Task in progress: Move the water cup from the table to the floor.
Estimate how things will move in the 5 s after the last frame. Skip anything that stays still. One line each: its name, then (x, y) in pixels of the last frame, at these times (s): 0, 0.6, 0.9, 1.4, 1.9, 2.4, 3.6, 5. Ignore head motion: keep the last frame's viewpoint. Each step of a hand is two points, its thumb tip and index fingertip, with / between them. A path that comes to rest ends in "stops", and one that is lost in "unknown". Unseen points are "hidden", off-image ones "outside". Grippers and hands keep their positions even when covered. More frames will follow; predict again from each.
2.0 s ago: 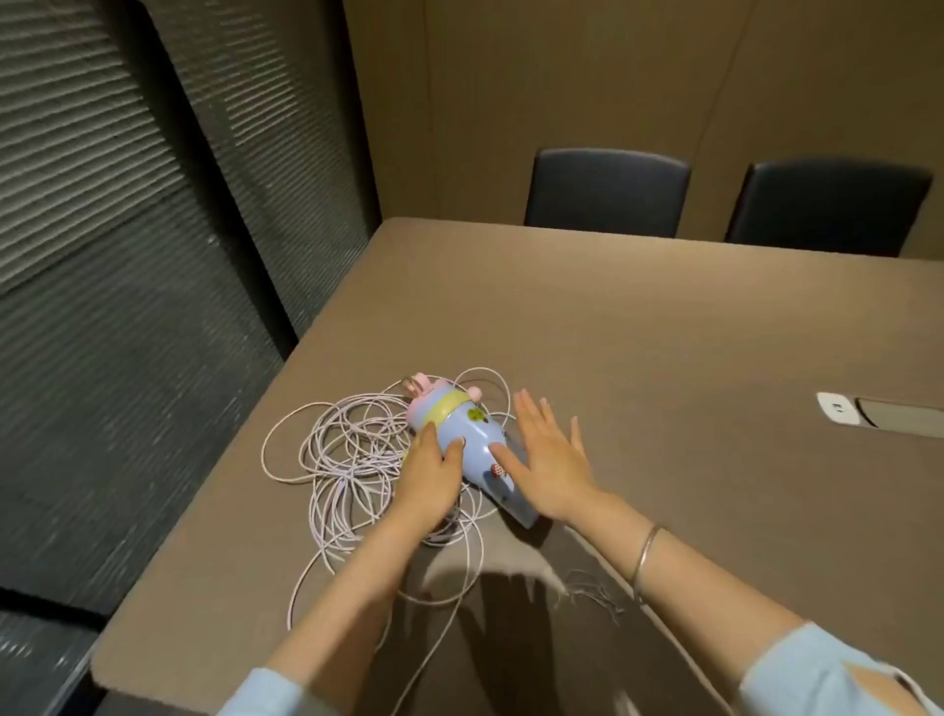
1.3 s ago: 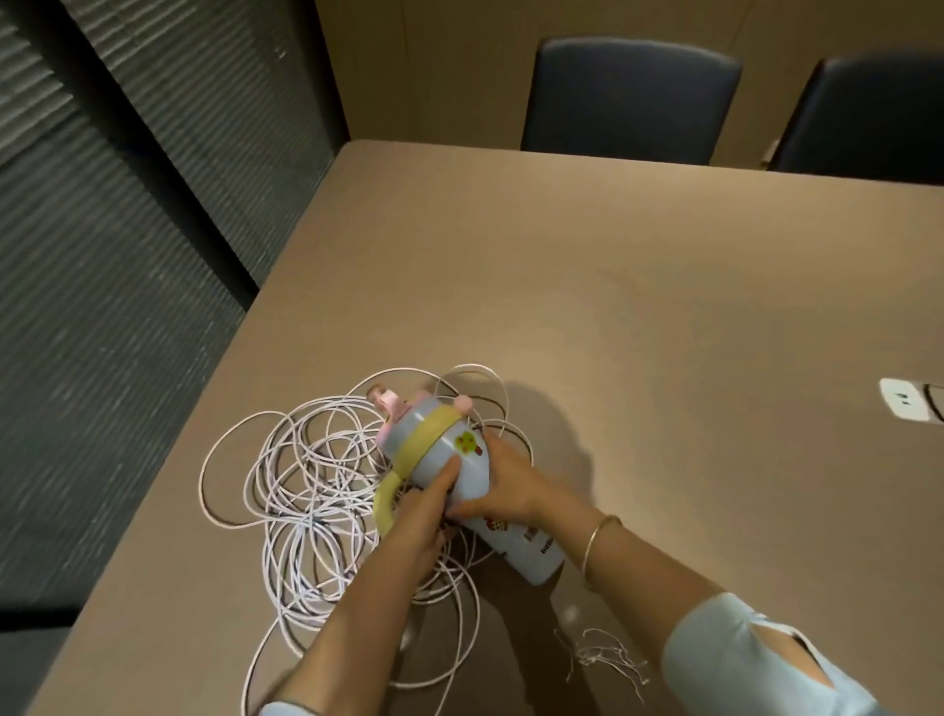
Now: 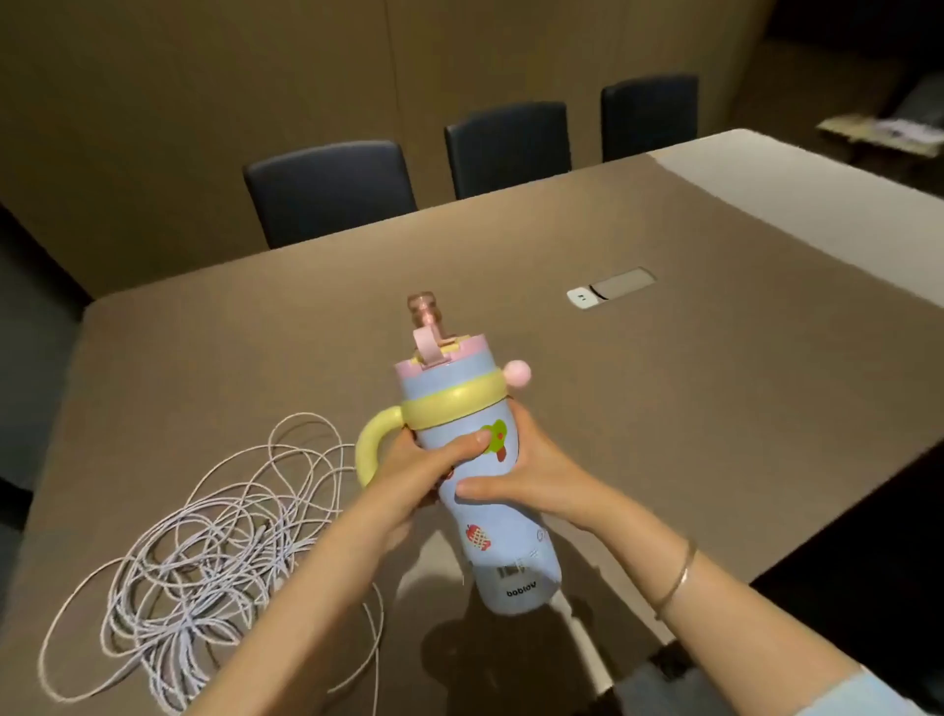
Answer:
light blue water cup with pink lid and yellow handle: (475, 469) outside outside outside outside outside outside outside
left hand: (490, 442)/(483, 418) outside outside outside outside outside outside outside
right hand: (451, 492)/(476, 403) (939, 541)/outside outside outside outside outside outside outside

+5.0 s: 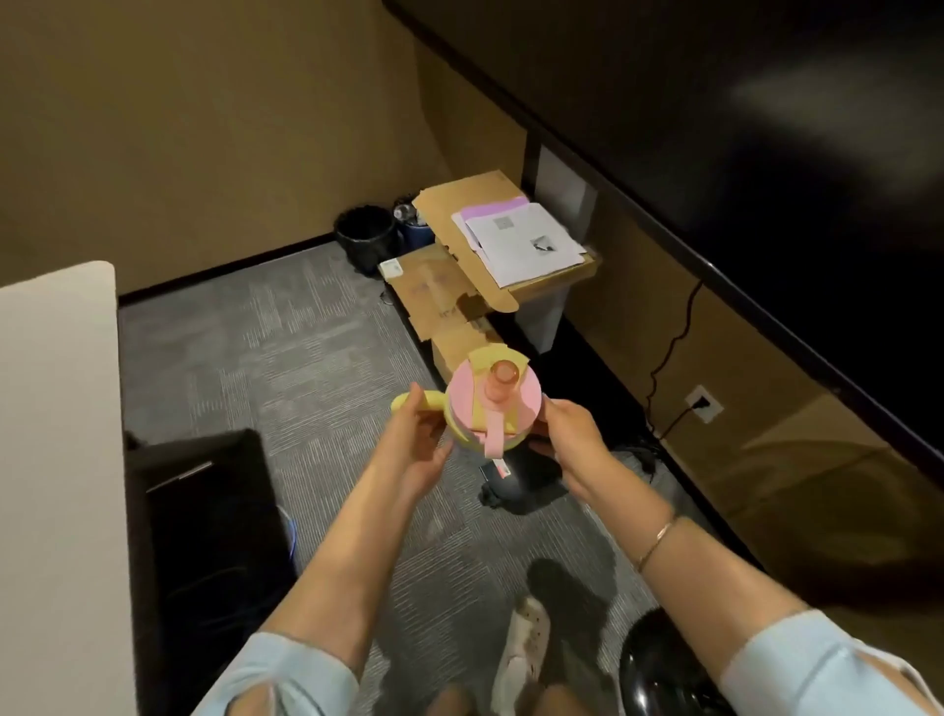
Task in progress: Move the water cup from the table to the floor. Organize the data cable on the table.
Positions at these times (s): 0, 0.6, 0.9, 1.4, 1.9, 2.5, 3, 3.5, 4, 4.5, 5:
light blue water cup with pink lid and yellow handle: (493, 406) (511, 397) (510, 408) (510, 414) (510, 412) (498, 406) (498, 406) hidden hidden hidden hidden
left hand: (423, 381)/(446, 398) (478, 388)/(490, 396) (483, 399)/(492, 407) (485, 404)/(493, 413) (487, 401)/(490, 416) (436, 358)/(441, 363) (196, 508)/(222, 497) unknown
right hand: (532, 395)/(525, 409) (537, 394)/(531, 405) (533, 407)/(529, 407) (532, 411)/(529, 410) (531, 405)/(534, 405) (475, 349)/(473, 348) (271, 433)/(259, 436) unknown

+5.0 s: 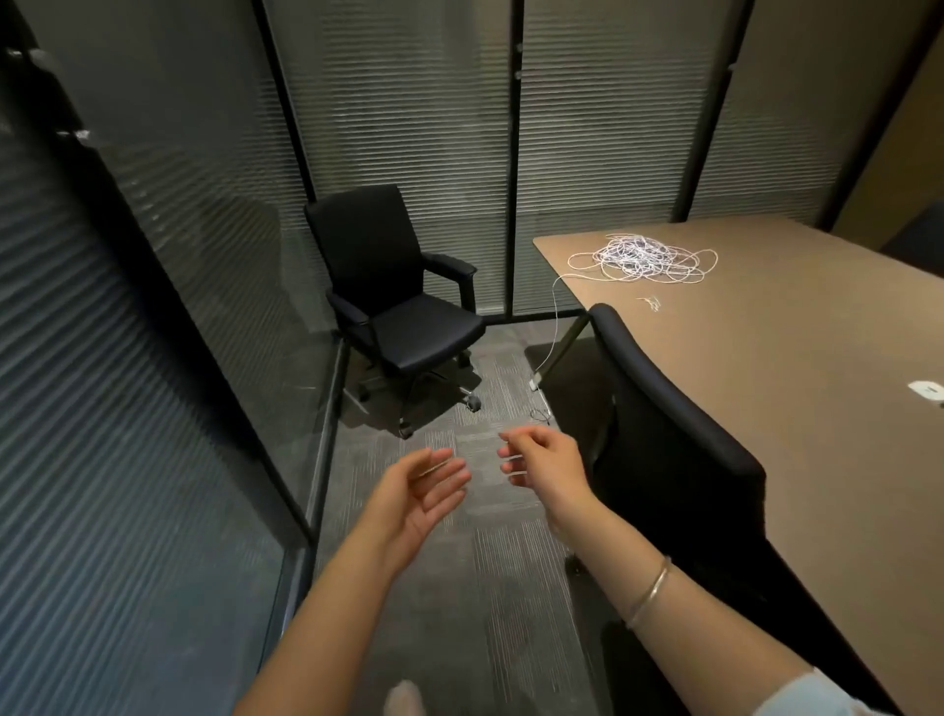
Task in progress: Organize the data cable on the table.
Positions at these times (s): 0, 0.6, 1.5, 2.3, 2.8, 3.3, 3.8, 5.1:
left hand: (435, 456)/(453, 458) (438, 272)/(449, 278) (528, 214)/(533, 220) (572, 243)/(573, 243) (572, 250)/(577, 253) (585, 218)/(587, 222) (625, 202)/(626, 205) (561, 213)/(562, 217)
right hand: (508, 435)/(498, 437) (482, 280)/(476, 280) (558, 239)/(554, 236) (569, 272)/(569, 276) (595, 241)/(593, 239) (625, 208)/(620, 207) (587, 224)/(580, 227) (572, 229)/(578, 235)

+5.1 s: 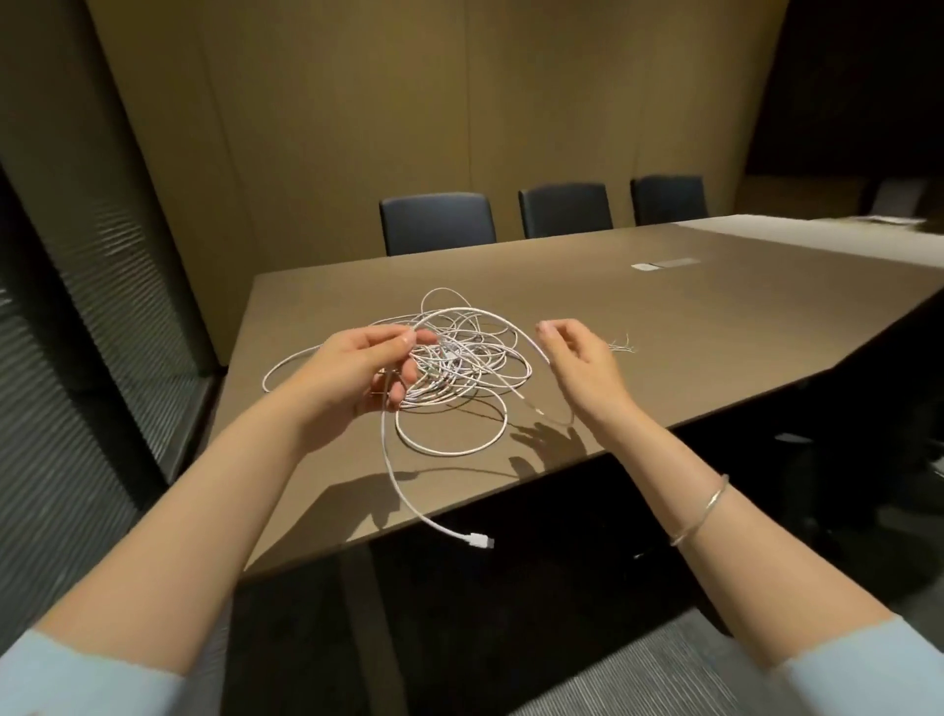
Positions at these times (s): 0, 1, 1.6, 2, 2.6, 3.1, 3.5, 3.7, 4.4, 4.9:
long tangled white data cable: (450, 366) (420, 345) (435, 355) (426, 358) (422, 349) (419, 352) (412, 360) (407, 359) (418, 362) (413, 365)
left hand: (416, 336)/(440, 339) (452, 356)/(460, 367) (461, 293)/(474, 298) (407, 266)/(419, 269) (404, 273)/(411, 273) (404, 279)/(413, 302) (398, 294)/(404, 311) (399, 282)/(404, 277) (401, 291)/(398, 295) (362, 275)/(363, 277)
right hand: (536, 327)/(532, 337) (557, 298)/(532, 302) (537, 302)/(531, 296) (496, 286)/(507, 294) (458, 314)/(461, 323) (465, 291)/(463, 287) (423, 302)/(421, 301) (390, 347)/(385, 328) (460, 276)/(453, 291) (440, 331)/(439, 327)

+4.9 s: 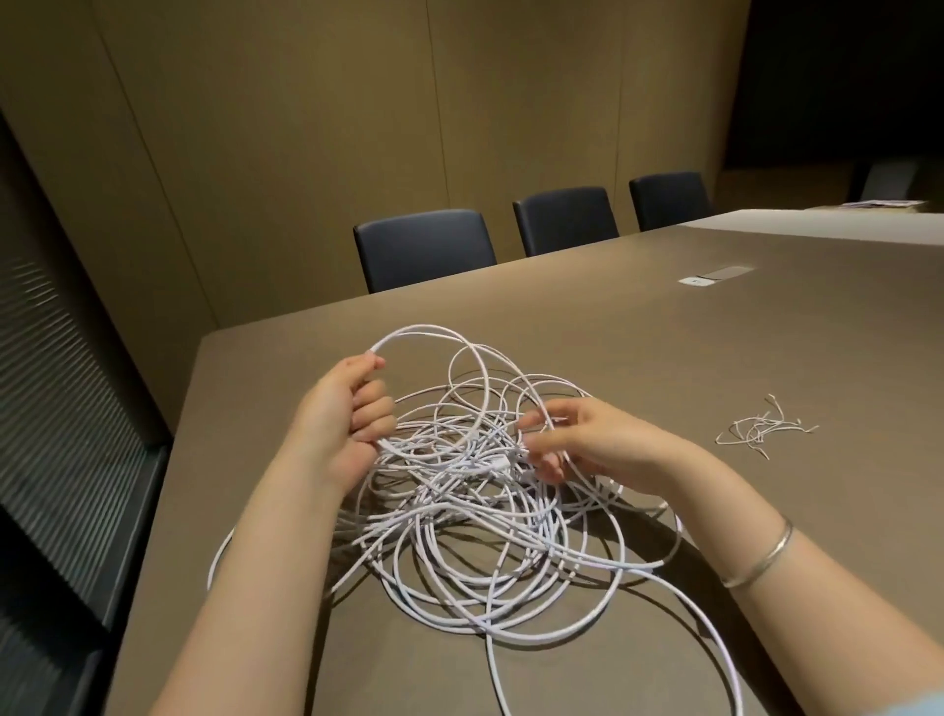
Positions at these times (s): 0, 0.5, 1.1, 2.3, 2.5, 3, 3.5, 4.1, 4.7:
long tangled white data cable: (472, 499) (455, 494) (478, 517) (487, 496) (486, 494) (482, 502) (443, 495) (452, 492) (468, 486)
left hand: (375, 360)/(379, 367) (261, 367)/(273, 364) (481, 352)/(486, 370) (428, 339)/(444, 358) (441, 351)/(460, 366) (420, 349)/(432, 366) (292, 331)/(307, 343) (335, 320)/(357, 340) (340, 332)/(358, 352)
right hand: (523, 446)/(515, 433) (542, 443)/(558, 433) (468, 389)/(475, 390) (535, 365)/(509, 356) (540, 361)/(521, 375) (534, 393)/(522, 405) (494, 469)/(515, 473) (516, 407)/(517, 433) (637, 287)/(634, 297)

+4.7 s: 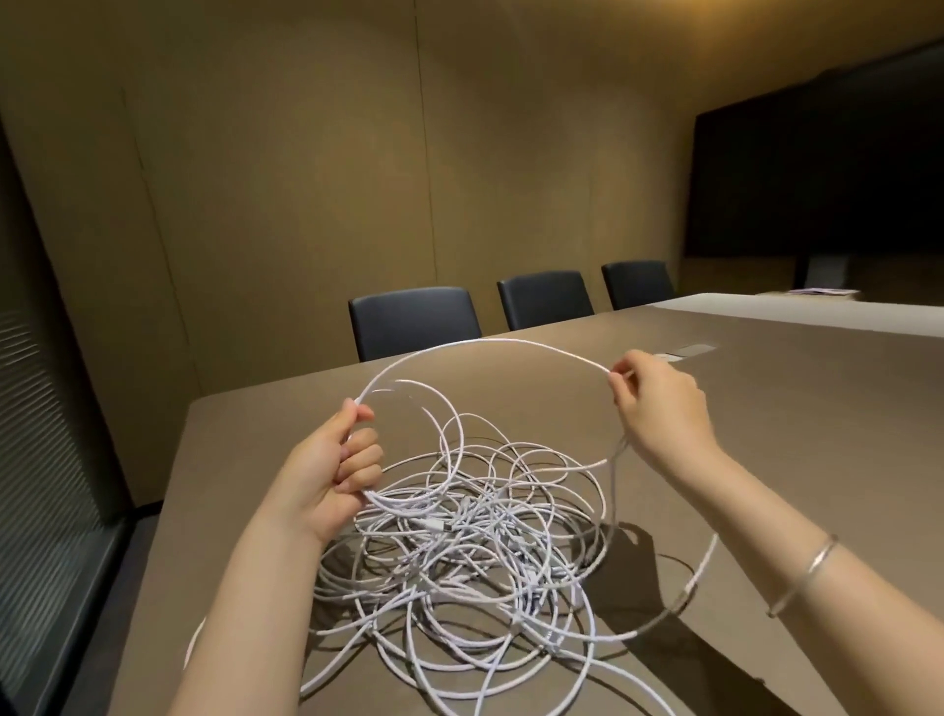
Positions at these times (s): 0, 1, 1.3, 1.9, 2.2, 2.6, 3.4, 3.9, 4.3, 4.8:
long tangled white data cable: (465, 546) (450, 549) (456, 559) (479, 561) (478, 561) (464, 554) (478, 559) (485, 566) stops
left hand: (351, 400)/(368, 418) (352, 368)/(374, 387) (423, 372)/(433, 411) (469, 399)/(453, 424) (441, 409)/(435, 429) (405, 406)/(404, 423) (459, 438)/(454, 455) (459, 399)/(451, 433) (443, 409)/(446, 439) (462, 407)/(490, 443)
right hand: (611, 366)/(609, 374) (520, 486)/(513, 493) (461, 483)/(454, 484) (506, 423)/(494, 442) (508, 431)/(483, 447) (535, 453)/(532, 455) (540, 395)/(535, 403) (542, 430)/(503, 440) (537, 416)/(525, 452) (573, 391)/(568, 424)

